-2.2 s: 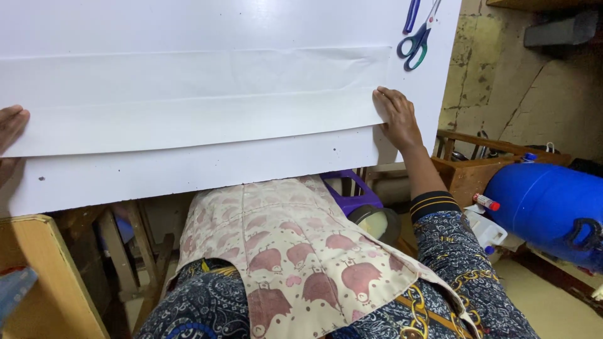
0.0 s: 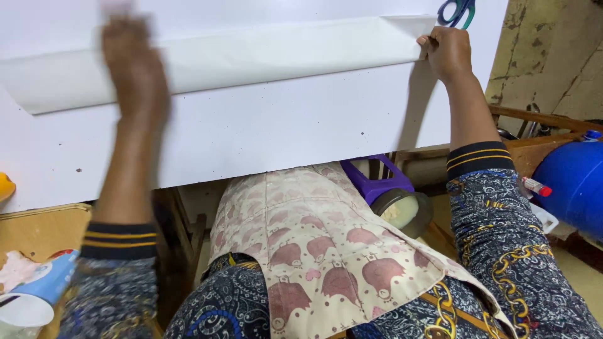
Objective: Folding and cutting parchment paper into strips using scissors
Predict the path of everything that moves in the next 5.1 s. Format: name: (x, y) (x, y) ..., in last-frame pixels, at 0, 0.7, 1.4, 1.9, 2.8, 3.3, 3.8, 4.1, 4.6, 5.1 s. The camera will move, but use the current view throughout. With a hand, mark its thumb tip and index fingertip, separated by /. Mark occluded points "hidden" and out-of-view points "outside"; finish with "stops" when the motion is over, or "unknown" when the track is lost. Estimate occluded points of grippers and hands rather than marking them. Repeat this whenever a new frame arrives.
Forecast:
white parchment paper strip: (221, 62) (223, 56) (217, 53) (227, 57) (233, 59) (259, 51) (305, 48) (326, 45) (328, 46) (328, 52)
blue-handled scissors: (459, 9) (459, 9) (459, 9) (459, 9) (462, 4) (465, 26) (450, 83) (446, 80) (445, 79) (379, 91)
left hand: (139, 40)/(126, 18) (298, 56)/(299, 18) (295, 55)/(300, 17) (180, 42)/(163, 10) (325, 47)/(338, 18) (354, 31)/(365, 21) (369, 25)/(382, 33) (388, 45)/(410, 39) (410, 68)/(429, 62) (418, 61)/(436, 54)
right hand: (422, 36)/(436, 52) (423, 34)/(443, 51) (302, 58)/(304, 17) (348, 41)/(357, 9) (474, 20)/(479, 6) (463, 44)/(477, 28) (455, 105)/(465, 74) (456, 91)/(455, 70) (465, 81)/(452, 67) (387, 95)/(383, 82)

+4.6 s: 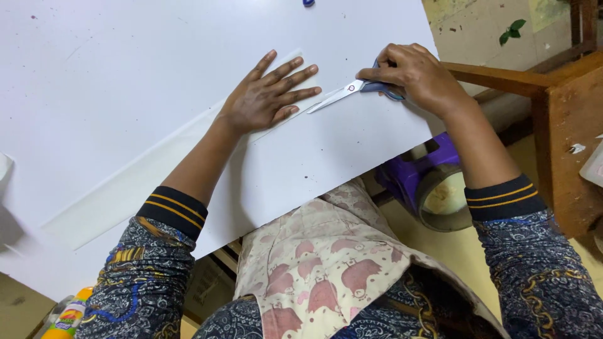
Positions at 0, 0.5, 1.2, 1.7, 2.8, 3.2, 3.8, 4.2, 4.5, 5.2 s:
white parchment paper strip: (184, 155) (193, 155) (205, 165) (178, 190) (164, 204) (165, 202) (162, 171) (155, 188) (199, 198) (183, 212)
blue-handled scissors: (360, 87) (274, 149) (253, 164) (193, 221) (133, 265) (122, 284) (238, 189) (308, 156) (326, 122) (351, 115)
left hand: (300, 108)/(321, 88) (300, 101)/(321, 78) (217, 171)/(233, 151) (187, 198)/(198, 173) (150, 229)/(159, 212) (148, 232)/(158, 215) (154, 205)/(117, 184) (120, 212)/(131, 207) (177, 241)/(186, 218) (264, 177)/(267, 161)
right hand: (388, 76)/(358, 73) (294, 142)/(275, 139) (283, 151)/(252, 153) (214, 207)/(195, 208) (154, 254)/(137, 255) (135, 281)/(129, 280) (268, 193)/(236, 182) (304, 169)/(312, 145) (324, 139)/(334, 114) (349, 131)/(356, 102)

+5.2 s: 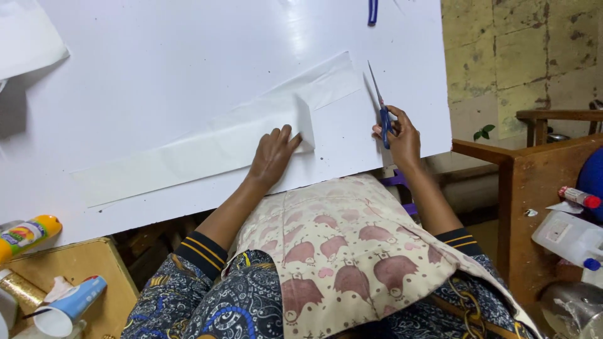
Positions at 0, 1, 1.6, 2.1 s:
white parchment paper strip: (207, 155) (240, 153) (244, 151) (247, 158)
blue-handled scissors: (383, 111) (413, 129) (412, 130) (405, 132)
left hand: (288, 151)/(298, 135) (317, 123)/(322, 120) (321, 117)/(335, 99) (361, 141)/(379, 125)
right hand: (376, 126)/(387, 106) (420, 153)/(420, 121) (431, 140)/(418, 122) (436, 132)/(409, 124)

